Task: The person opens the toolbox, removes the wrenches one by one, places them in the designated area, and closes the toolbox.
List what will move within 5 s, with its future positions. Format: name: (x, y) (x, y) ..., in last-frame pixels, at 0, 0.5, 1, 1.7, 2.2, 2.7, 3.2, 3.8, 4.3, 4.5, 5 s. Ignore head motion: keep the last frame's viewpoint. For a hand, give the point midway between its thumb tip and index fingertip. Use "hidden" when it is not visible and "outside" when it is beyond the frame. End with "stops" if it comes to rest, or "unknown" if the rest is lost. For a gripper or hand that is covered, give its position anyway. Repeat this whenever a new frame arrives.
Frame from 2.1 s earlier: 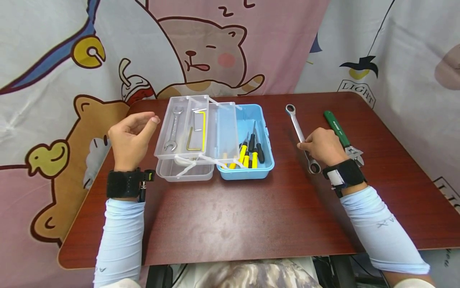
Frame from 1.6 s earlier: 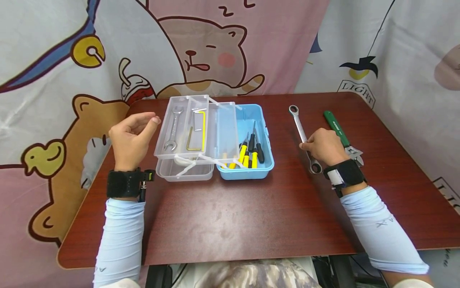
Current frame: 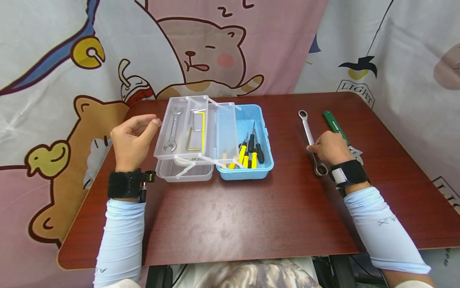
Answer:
silver double-ended ring wrench: (311, 142) (314, 142) (316, 142) (319, 143) (320, 143) (322, 143) (323, 142) stops
right hand: (314, 153) (316, 153) (318, 154) (321, 153) (323, 153) (325, 152) (326, 152) stops

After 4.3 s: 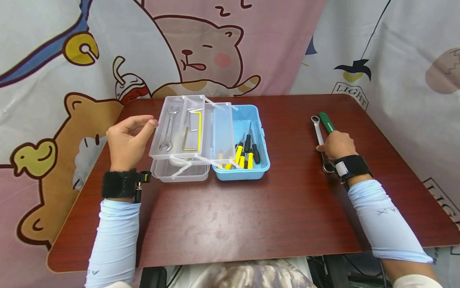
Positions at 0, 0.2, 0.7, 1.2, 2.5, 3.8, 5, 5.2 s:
right hand: (324, 152) (325, 151) (325, 152) (325, 151) (326, 149) (324, 148) (307, 145) (304, 146)

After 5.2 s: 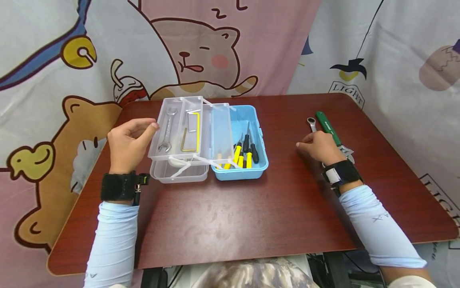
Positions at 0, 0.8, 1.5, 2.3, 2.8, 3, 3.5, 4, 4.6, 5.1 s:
left hand: (151, 122) (158, 127) (167, 118) (170, 118) (168, 119) (171, 117) (167, 115) (168, 119) stops

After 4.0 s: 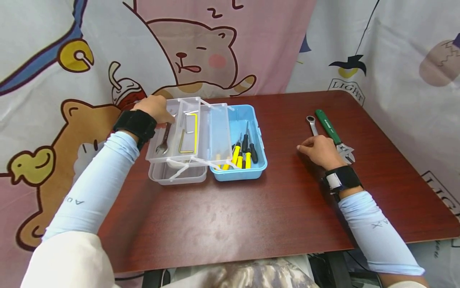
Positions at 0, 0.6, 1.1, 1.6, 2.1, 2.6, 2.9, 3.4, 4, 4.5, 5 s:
silver open-ended wrench: (167, 132) (166, 132) (166, 132) (164, 130) (166, 121) (171, 113) (179, 113) (191, 114) (204, 112) (217, 115) (228, 118)
left hand: (165, 120) (166, 123) (166, 123) (166, 119) (166, 107) (169, 100) (176, 100) (189, 102) (201, 99) (218, 103) (228, 105)

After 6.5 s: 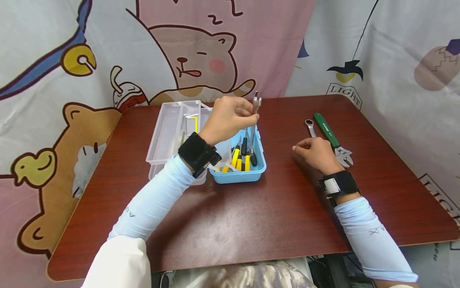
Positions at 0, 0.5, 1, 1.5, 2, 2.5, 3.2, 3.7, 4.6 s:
silver open-ended wrench: (254, 126) (262, 125) (268, 127) (274, 130) (277, 133) (279, 134) (281, 135) (284, 136) (287, 136)
left hand: (256, 115) (264, 114) (272, 117) (278, 121) (282, 125) (285, 126) (286, 127) (289, 128) (291, 127)
right hand: (296, 148) (295, 147) (295, 145) (293, 145) (291, 144) (290, 144) (284, 143) stops

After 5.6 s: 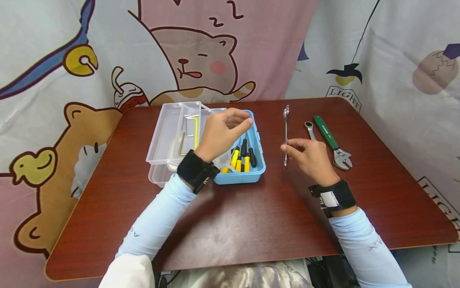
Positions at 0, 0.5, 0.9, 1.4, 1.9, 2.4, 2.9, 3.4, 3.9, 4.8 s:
silver open-ended wrench: (286, 138) (288, 140) (290, 141) (293, 143) (295, 145) (299, 147) stops
left hand: (250, 120) (210, 116) (177, 113) (156, 112) (150, 113) (149, 115) stops
right hand: (284, 145) (286, 147) (289, 150) (292, 151) (296, 152) (299, 152) stops

